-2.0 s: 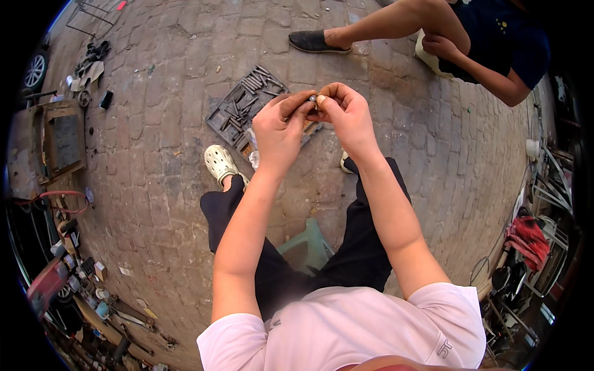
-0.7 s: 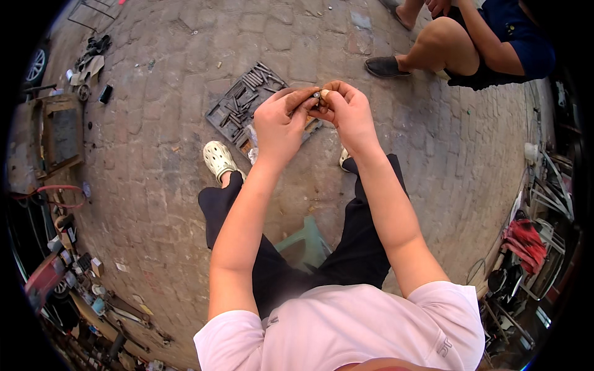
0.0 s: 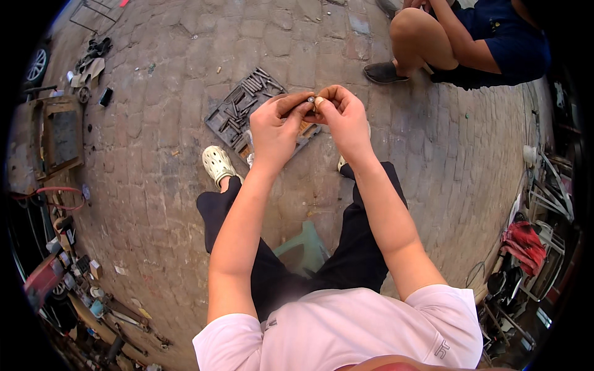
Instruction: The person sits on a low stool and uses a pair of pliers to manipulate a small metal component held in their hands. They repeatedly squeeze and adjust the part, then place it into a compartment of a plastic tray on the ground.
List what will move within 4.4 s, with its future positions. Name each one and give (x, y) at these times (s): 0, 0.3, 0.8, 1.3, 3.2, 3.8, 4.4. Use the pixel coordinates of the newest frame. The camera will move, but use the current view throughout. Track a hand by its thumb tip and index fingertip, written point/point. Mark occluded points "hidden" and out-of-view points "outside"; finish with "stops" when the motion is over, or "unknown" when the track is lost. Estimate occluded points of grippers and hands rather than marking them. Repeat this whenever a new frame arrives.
left hand: (307, 105)/(309, 94) (307, 106)/(309, 95) (311, 101)/(318, 90) (316, 103)/(322, 88) (314, 109)/(313, 99) stops
right hand: (319, 98)/(315, 98) (320, 98)/(315, 100) (335, 90)/(328, 92) (330, 95)/(322, 96) (324, 99)/(319, 102) stops

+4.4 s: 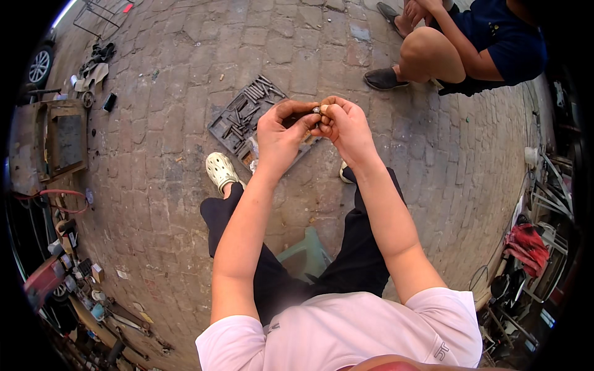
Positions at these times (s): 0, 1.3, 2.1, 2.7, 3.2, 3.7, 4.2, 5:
gray metal bar tool: (316, 110) (319, 107) (318, 107) (316, 112) (305, 132) (305, 124) (319, 135) (313, 133)
left hand: (314, 116)/(315, 107) (313, 112)/(316, 101) (317, 111)/(316, 104) (320, 119)/(316, 111) (315, 137)/(309, 131) (316, 129)/(306, 129) (329, 140)/(330, 124) (324, 143)/(326, 133)
right hand: (325, 106)/(319, 110) (325, 101)/(323, 103) (328, 102)/(328, 104) (336, 103)/(334, 105) (317, 123)/(309, 120) (320, 116)/(308, 116) (329, 121)/(322, 126) (329, 123)/(324, 128)

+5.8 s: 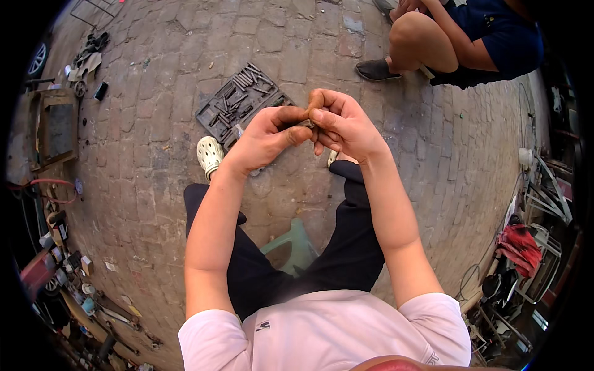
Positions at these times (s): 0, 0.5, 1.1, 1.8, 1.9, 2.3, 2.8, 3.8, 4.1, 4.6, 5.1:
gray metal bar tool: (301, 123) (295, 121) (295, 102) (288, 102) (283, 98) (275, 85) (294, 82) (274, 81) (269, 94) (264, 111) (299, 136)
left hand: (311, 130)/(318, 123) (310, 127)/(314, 120) (309, 110)/(314, 104) (300, 108)/(299, 93) (296, 102)/(293, 88) (278, 89)/(285, 74) (293, 92)/(291, 72) (262, 75)/(271, 70) (263, 68)/(274, 83) (195, 83)/(204, 83) (163, 97)/(168, 92)
right hand: (315, 110)/(316, 119) (304, 111)/(307, 118) (317, 86)/(309, 90) (306, 80)/(306, 87) (311, 77)/(309, 83) (292, 121)/(293, 107) (321, 72)/(308, 69) (300, 93)/(294, 81) (272, 115)/(269, 90) (270, 102)/(263, 109) (310, 124)/(297, 127)

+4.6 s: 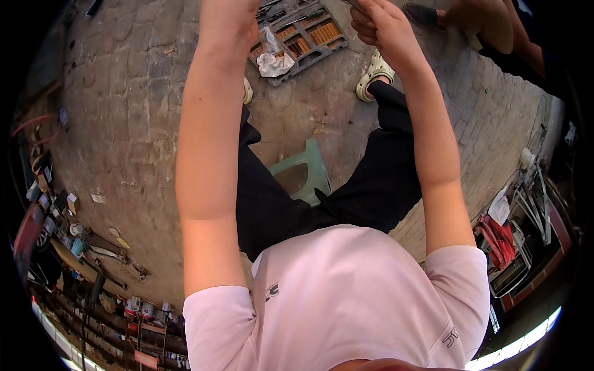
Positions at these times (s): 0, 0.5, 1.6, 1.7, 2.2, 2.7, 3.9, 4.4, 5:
gray metal bar tool: (354, 4) (351, 50) (323, 29) stops
clear plastic cup: (269, 41) (269, 41) (269, 41) (272, 39) (292, 35) (311, 88) stops
crumpled white tissue: (275, 64) (275, 64) (275, 64) (275, 64) (275, 64) (275, 64) (296, 27) outside (314, 104)
right hand: outside/(343, 3) (361, 40)/(345, 40) (292, 52)/(297, 39) (285, 52)/(289, 43) (304, 46)/(308, 48) (319, 90)/(321, 88) (313, 21)/(308, 14) outside (335, 92)/(326, 93)

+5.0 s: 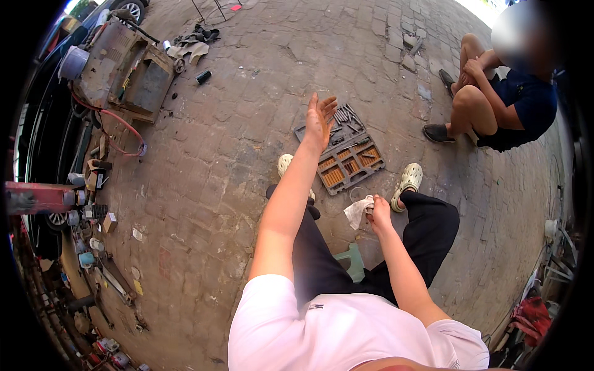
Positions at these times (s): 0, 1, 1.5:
crumpled white tissue: (359, 211) (318, 220) (318, 220)
left hand: (312, 95)/(334, 98) (296, 114)/(304, 115) (299, 111)/(303, 120)
right hand: (376, 193)/(370, 195) (354, 163)/(348, 153) (394, 114)/(371, 120)

